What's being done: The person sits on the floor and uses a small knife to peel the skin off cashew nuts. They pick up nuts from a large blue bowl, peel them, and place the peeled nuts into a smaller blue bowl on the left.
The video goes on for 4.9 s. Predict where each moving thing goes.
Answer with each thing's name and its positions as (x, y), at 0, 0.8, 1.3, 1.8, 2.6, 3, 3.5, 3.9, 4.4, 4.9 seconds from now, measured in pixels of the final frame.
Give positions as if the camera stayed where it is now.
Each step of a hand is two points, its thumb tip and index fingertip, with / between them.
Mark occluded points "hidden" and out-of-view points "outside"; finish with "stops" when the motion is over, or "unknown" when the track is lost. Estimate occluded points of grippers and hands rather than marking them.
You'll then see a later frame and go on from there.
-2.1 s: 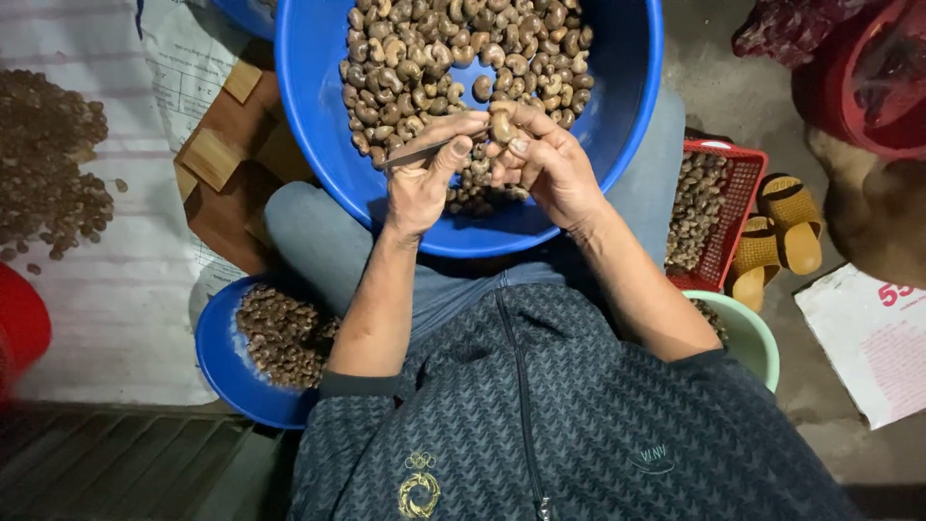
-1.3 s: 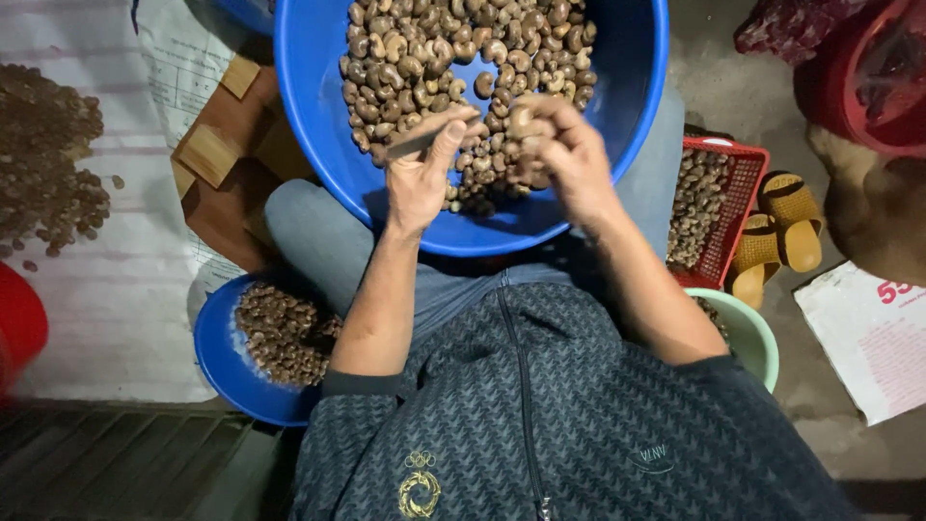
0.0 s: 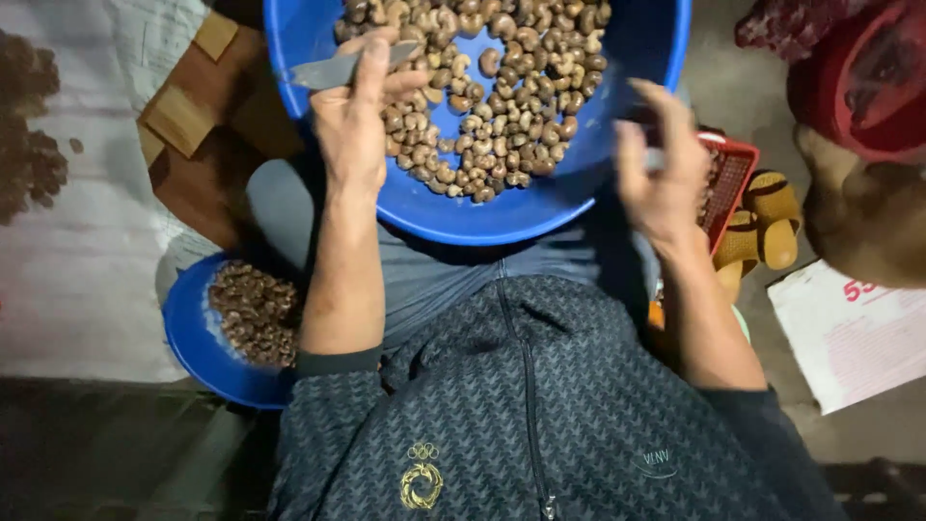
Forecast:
small knife: (344, 68) (383, 82) (439, 134) (449, 138) (441, 142) (446, 142) (425, 151) hidden hidden hidden
cashew nut: hidden (481, 94) (507, 111) (510, 112) (516, 112) (514, 117) (514, 123) (521, 118) stops
left hand: (378, 55)/(389, 31) (425, 73)/(439, 61) (482, 130)/(494, 113) (489, 126)/(502, 110) (487, 130)/(501, 113) (491, 133)/(507, 120) (463, 133)/(492, 132) (687, 513)/(698, 510) outside/(687, 520) outside/(731, 517)
right hand: (626, 126)/(639, 83) (483, 93)/(474, 96) (520, 111)/(502, 89) (522, 126)/(512, 88) (530, 126)/(508, 93) (515, 135)/(513, 95) (514, 142)/(519, 104) (526, 143)/(523, 100) (520, 143)/(522, 98) (519, 140)/(521, 95)

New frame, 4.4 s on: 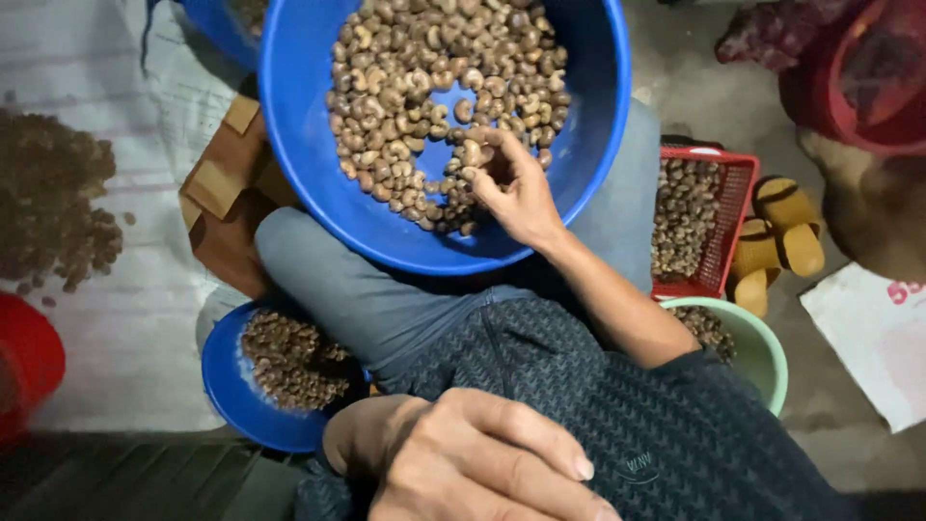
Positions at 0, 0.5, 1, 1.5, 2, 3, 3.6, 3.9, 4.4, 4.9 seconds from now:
small knife: hidden hidden hidden (374, 179) (408, 181) (402, 182) (407, 188) stops
cashew nut: (470, 152) (470, 151) (472, 151) (471, 155) (468, 160) (461, 168) (469, 161) (463, 170) stops
left hand: outside outside outside (395, 157)/(428, 153) (454, 178)/(462, 168) (444, 171)/(455, 161) (452, 178)/(460, 166) stops
right hand: (473, 177)/(469, 137) (469, 176)/(467, 135) (471, 173)/(467, 131) (470, 172)/(472, 137) (470, 178)/(465, 147) (460, 184)/(463, 150) (464, 180)/(473, 145) (461, 187)/(469, 150) (458, 189)/(473, 153) (463, 192)/(466, 161)

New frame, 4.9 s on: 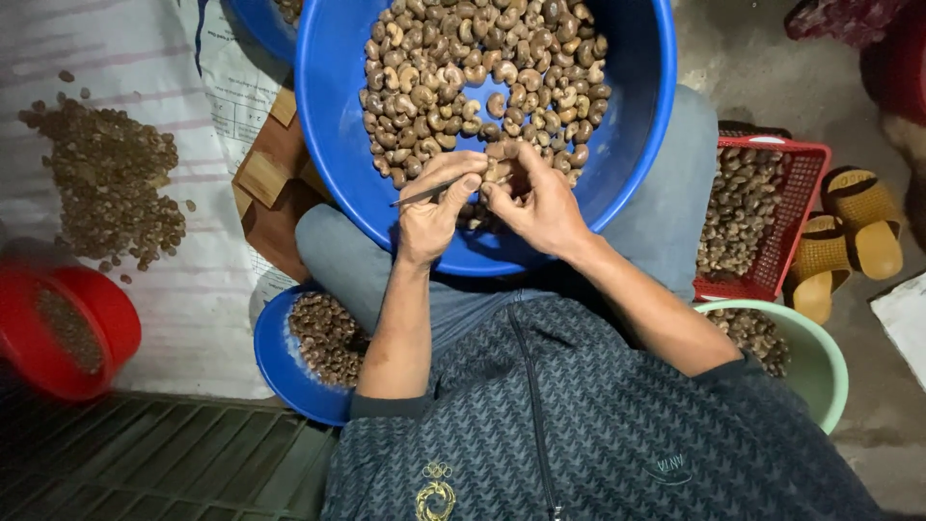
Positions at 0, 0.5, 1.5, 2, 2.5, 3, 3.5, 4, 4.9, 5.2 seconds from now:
small knife: (431, 190) (428, 191) (396, 179) (365, 160) (366, 166) (337, 158) (408, 177) (417, 187) stops
left hand: (479, 176)/(485, 164) (475, 174)/(482, 160) (430, 160)/(437, 140) (396, 145)/(403, 127) (372, 145)/(391, 112) (357, 142)/(356, 111) (441, 161)/(454, 140) (451, 175)/(467, 155) (453, 169)/(467, 153) (458, 169)/(474, 153)
right hand: (490, 188)/(493, 156) (502, 180)/(490, 149) (724, 323)/(733, 331) (749, 254)/(763, 237) (492, 115)/(483, 99) (487, 117)/(488, 89) (497, 145)/(487, 126) (496, 159)/(490, 132) (494, 163)/(484, 135) (486, 173)/(485, 140)

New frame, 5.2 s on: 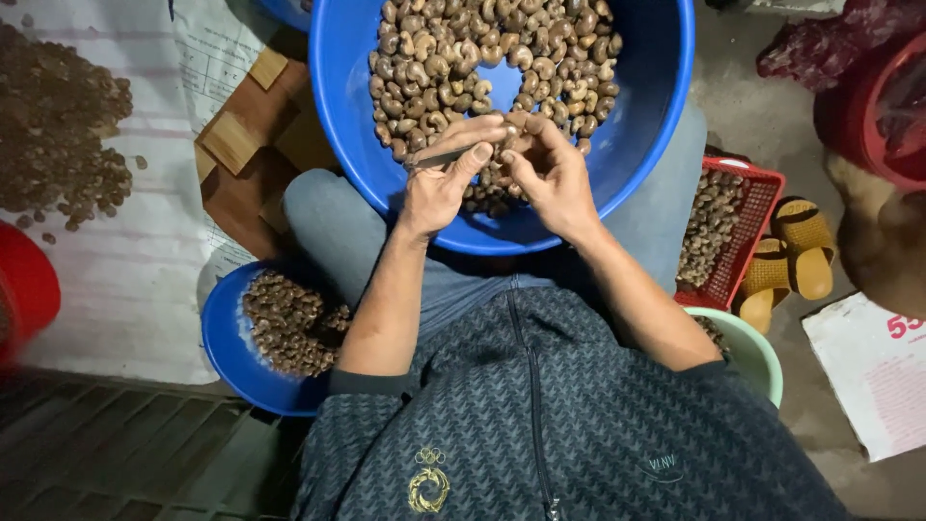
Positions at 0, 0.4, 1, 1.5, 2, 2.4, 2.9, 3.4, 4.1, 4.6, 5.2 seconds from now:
small knife: (447, 156) (448, 159) (443, 153) (449, 154) (451, 161) (443, 155) (437, 142) (412, 136) (404, 134) (408, 144) (439, 158)
cashew nut: hidden hidden hidden hidden hidden hidden hidden hidden hidden (484, 109) (500, 129)
left hand: (487, 146)/(505, 131) (490, 149)/(507, 136) (481, 142)/(498, 128) (486, 147)/(503, 134) (493, 153)/(509, 138) (481, 144)/(497, 131) (468, 133)/(477, 119) (437, 124)/(451, 107) (431, 125)/(444, 109) (441, 131)/(452, 112) (475, 153)/(492, 140)
right hand: (508, 156)/(511, 121) (506, 158)/(515, 129) (505, 158)/(511, 132) (510, 153)/(512, 129) (512, 156)/(511, 123) (519, 161)/(525, 127) (723, 287)/(734, 283) (733, 259)/(753, 248) (517, 59)/(512, 42) (491, 110)/(484, 104) (498, 150)/(505, 108)

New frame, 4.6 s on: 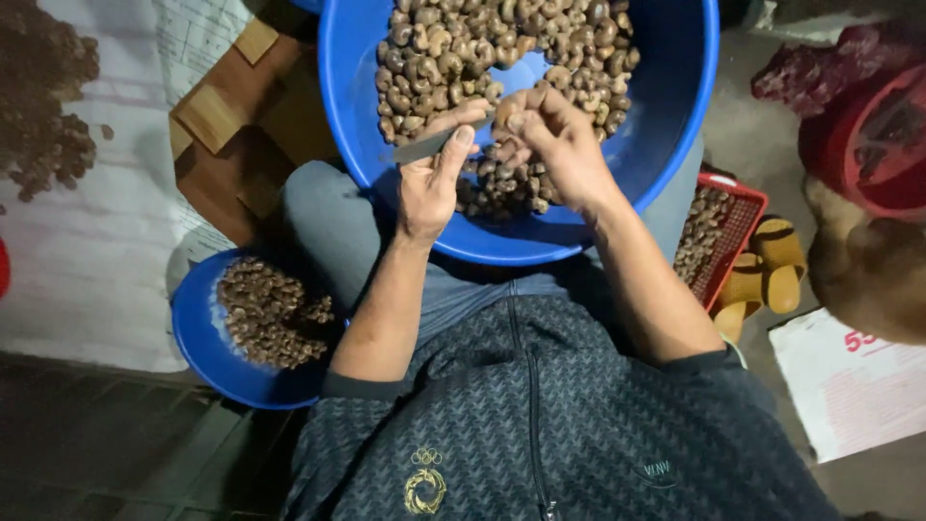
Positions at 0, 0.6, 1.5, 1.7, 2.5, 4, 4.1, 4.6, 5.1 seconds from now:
small knife: (430, 145) (461, 162) (455, 166) (459, 169) (457, 169) (457, 161) (456, 161) (465, 169) (455, 162)
cashew nut: (506, 113) (521, 134) (519, 149) (518, 148) (515, 156) stops
left hand: (466, 134)/(478, 115) (499, 158)/(516, 146) (497, 162)/(512, 146) (503, 165)/(514, 151) (502, 160)/(515, 147) (494, 153)/(509, 138) (495, 154)/(509, 139) (508, 163)/(520, 148) (495, 153)/(508, 140)
right hand: (514, 115)/(506, 109) (517, 156)/(527, 114) (523, 168)/(515, 136) (518, 170)/(517, 135) (508, 175)/(521, 141) (523, 167)/(522, 133) (521, 168)/(520, 134) (517, 171)/(523, 139) (516, 175)/(524, 150)

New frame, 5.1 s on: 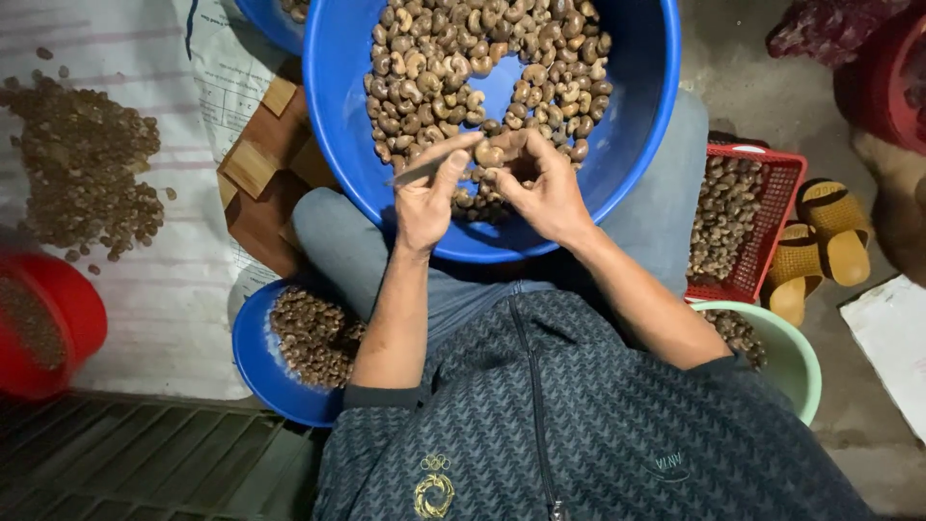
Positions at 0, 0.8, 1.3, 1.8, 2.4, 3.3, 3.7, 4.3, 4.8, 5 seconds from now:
small knife: (427, 169) (411, 154) (410, 155) (415, 155) (420, 168) (429, 177) (426, 172) (436, 178) stops
left hand: (464, 155)/(475, 140) (443, 146)/(450, 130) (443, 146)/(451, 130) (445, 147)/(451, 132) (454, 155)/(469, 142) (469, 165)/(479, 148) (460, 161)/(473, 147) (471, 173)/(486, 160) stops
right hand: (495, 172)/(499, 147) (718, 325)/(737, 327) (707, 171)/(718, 147) (564, 183)/(575, 186) (516, 159)/(507, 168) (514, 158)/(496, 131) (509, 165)/(496, 134) (509, 170)/(505, 130) (497, 178)/(499, 141) (496, 177)/(497, 138)

